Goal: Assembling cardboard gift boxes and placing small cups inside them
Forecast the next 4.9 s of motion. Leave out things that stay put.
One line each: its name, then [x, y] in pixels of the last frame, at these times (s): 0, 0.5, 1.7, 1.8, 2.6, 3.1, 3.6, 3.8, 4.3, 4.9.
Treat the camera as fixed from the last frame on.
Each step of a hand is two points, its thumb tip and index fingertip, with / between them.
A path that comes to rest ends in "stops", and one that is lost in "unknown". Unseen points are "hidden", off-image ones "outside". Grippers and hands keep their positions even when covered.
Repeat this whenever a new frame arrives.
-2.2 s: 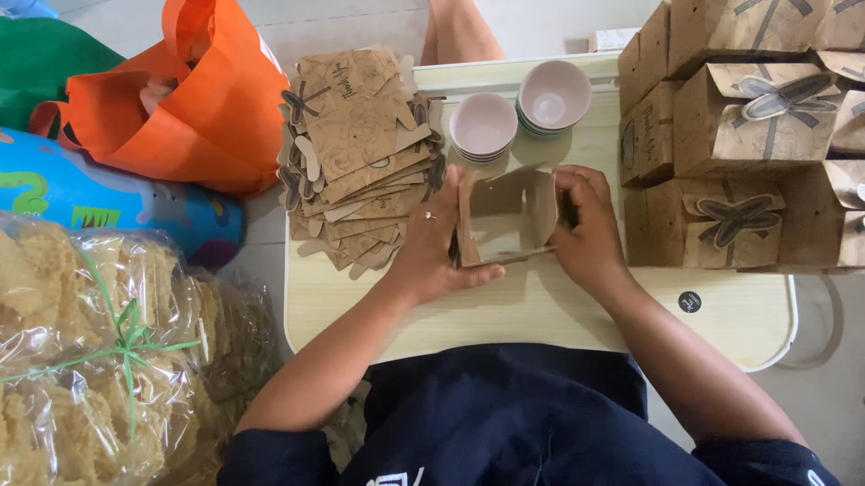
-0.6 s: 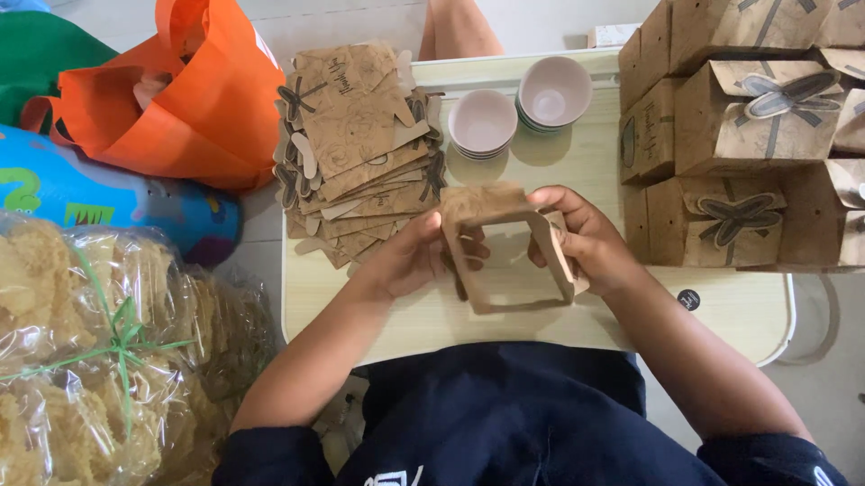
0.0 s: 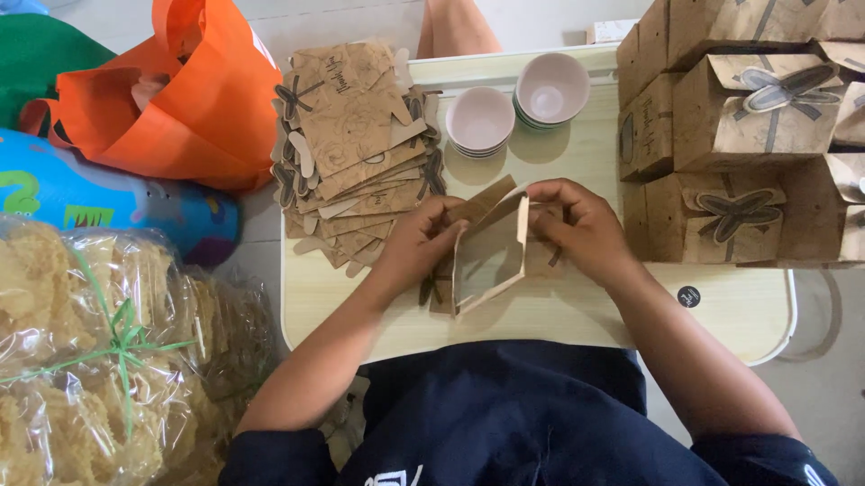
brown cardboard gift box: [492, 248] [502, 246] [504, 234] [499, 233] [496, 225] [501, 243] [501, 248] [502, 246] [495, 239] [500, 233]
left hand: [467, 227]/[469, 207] [454, 213]/[462, 184] [497, 286]/[468, 171] [497, 284]/[463, 168] [488, 283]/[470, 180] [493, 292]/[482, 186] [492, 299]/[489, 194] [496, 295]/[486, 186] [486, 278]/[472, 170] [492, 291]/[473, 176]
right hand: [531, 222]/[524, 198] [555, 209]/[522, 193] [556, 209]/[545, 173] [537, 226]/[542, 178] [537, 206]/[522, 190] [520, 222]/[518, 186] [524, 217]/[517, 210] [526, 210]/[520, 200] [496, 295]/[500, 255] [504, 270]/[511, 262]

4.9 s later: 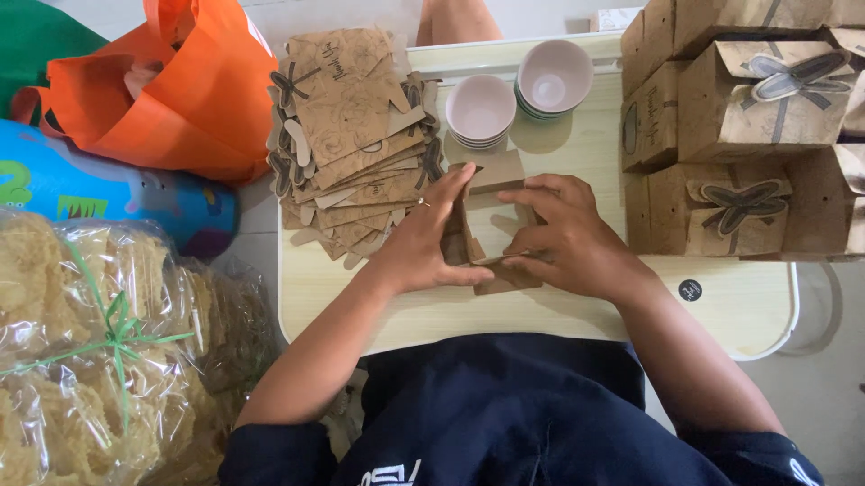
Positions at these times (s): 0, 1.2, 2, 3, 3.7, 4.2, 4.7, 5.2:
left hand: [492, 284]/[473, 167] [493, 274]/[493, 189] [492, 253]/[489, 227] [494, 275]/[479, 196] [500, 288]/[493, 207] [501, 278]/[493, 200] [502, 273]/[492, 189] [502, 276]/[496, 191]
right hand: [504, 263]/[511, 255] [533, 206]/[537, 179] [529, 204]/[529, 186] [541, 196]/[542, 201] [520, 207]/[523, 190] [514, 219]/[520, 198] [506, 242]/[507, 213] [499, 245]/[508, 224]

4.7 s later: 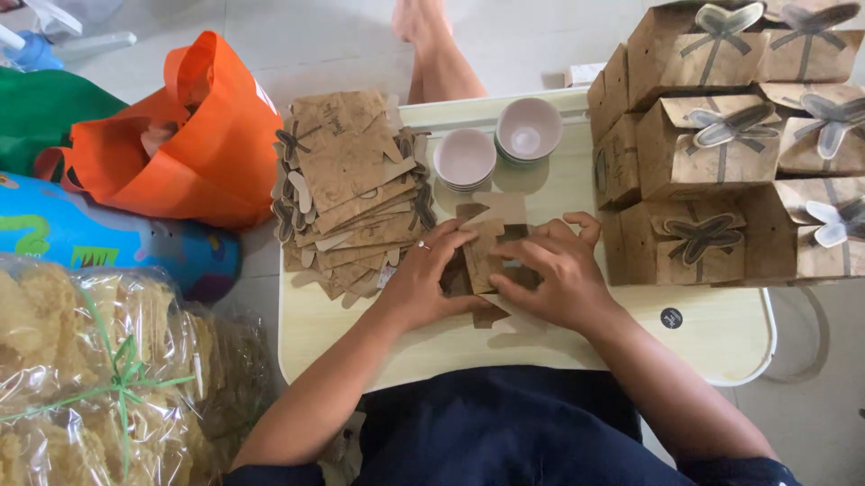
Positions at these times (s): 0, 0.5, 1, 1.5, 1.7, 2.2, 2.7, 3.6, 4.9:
left hand: [491, 306]/[478, 229] [491, 309]/[482, 231] [492, 306]/[492, 237] [492, 305]/[496, 242] [495, 309]/[503, 241] [492, 305]/[495, 238] [493, 311]/[497, 240] [491, 310]/[492, 236] [493, 299]/[472, 210]
right hand: [494, 277]/[493, 250] [487, 279]/[494, 260] [495, 269]/[495, 262] [508, 257]/[503, 247] [499, 261]/[497, 244] [490, 273]/[492, 247] [497, 266]/[495, 247] stops

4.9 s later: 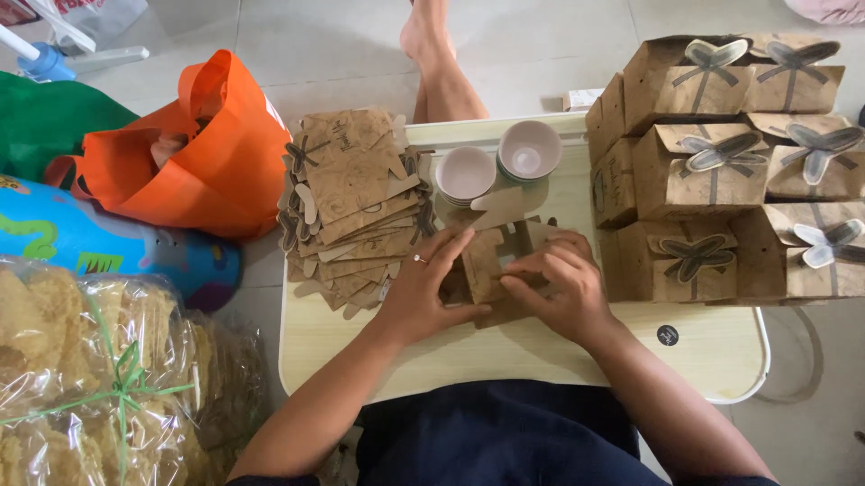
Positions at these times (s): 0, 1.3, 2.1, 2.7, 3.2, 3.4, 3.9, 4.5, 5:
right hand: [502, 279]/[509, 267] [509, 270]/[507, 263] [517, 267]/[508, 264] [515, 270]/[507, 261] [515, 265]/[506, 261] [505, 270]/[513, 267] [512, 266]/[506, 259] [517, 258]/[516, 254] [516, 259]/[512, 252]

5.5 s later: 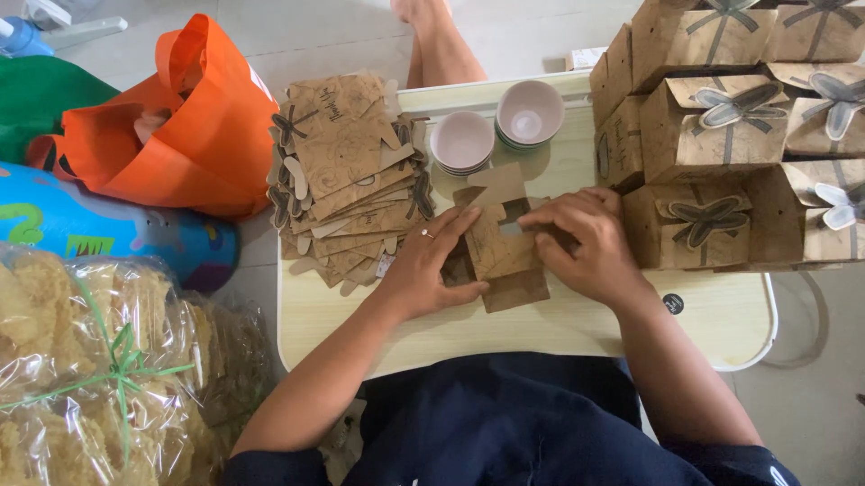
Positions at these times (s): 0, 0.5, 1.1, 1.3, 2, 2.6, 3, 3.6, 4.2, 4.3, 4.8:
brown cardboard gift box: [504, 239] [503, 239] [507, 248] [507, 248] [513, 260] [512, 265] stops
left hand: [485, 293]/[477, 207] [486, 293]/[477, 208] [488, 299]/[479, 211] [488, 301]/[480, 210] [482, 310]/[482, 211] [489, 313]/[486, 213] [493, 313]/[497, 227] stops
right hand: [536, 231]/[523, 223] [521, 233]/[513, 225] [538, 216]/[532, 203] [538, 214]/[534, 196] [534, 221]/[534, 188] [531, 224]/[525, 192] [530, 222]/[521, 199] [531, 224]/[515, 217] [524, 226]/[522, 235] [526, 232]/[516, 235] [532, 234]/[511, 240]

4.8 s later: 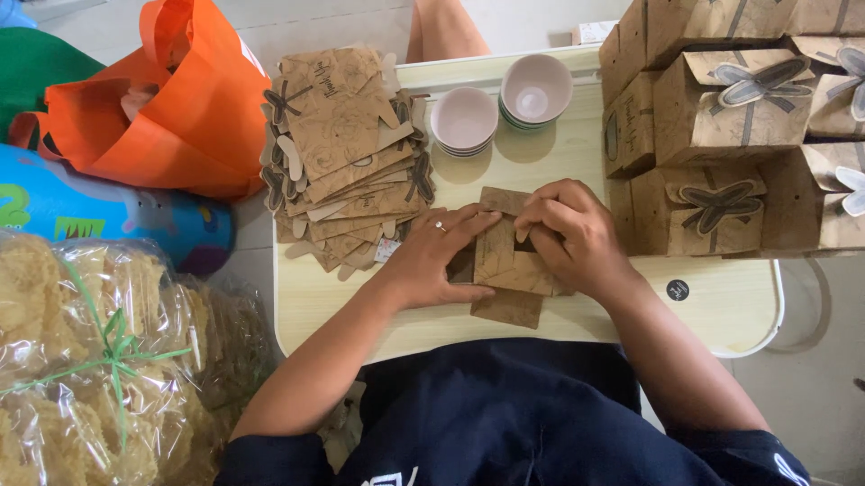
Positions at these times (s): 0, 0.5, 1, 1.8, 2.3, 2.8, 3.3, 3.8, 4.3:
brown cardboard gift box: [514, 252] [512, 252] [515, 249] [512, 250] [512, 251] [509, 235] [496, 223] stops
left hand: [493, 299]/[498, 213] [493, 300]/[494, 215] [492, 295]/[492, 204] [493, 297]/[493, 208] [496, 298]/[498, 211] [495, 291]/[486, 196] [491, 282]/[451, 188] [494, 285]/[464, 191] [492, 284]/[478, 196]
right hand: [537, 218]/[515, 225] [528, 233]/[513, 241] [547, 198]/[535, 187] [518, 218]/[516, 203] [515, 217]/[516, 212] [557, 187]/[545, 177] [550, 201]/[562, 172] [552, 199]/[555, 176] [524, 212]/[538, 182]

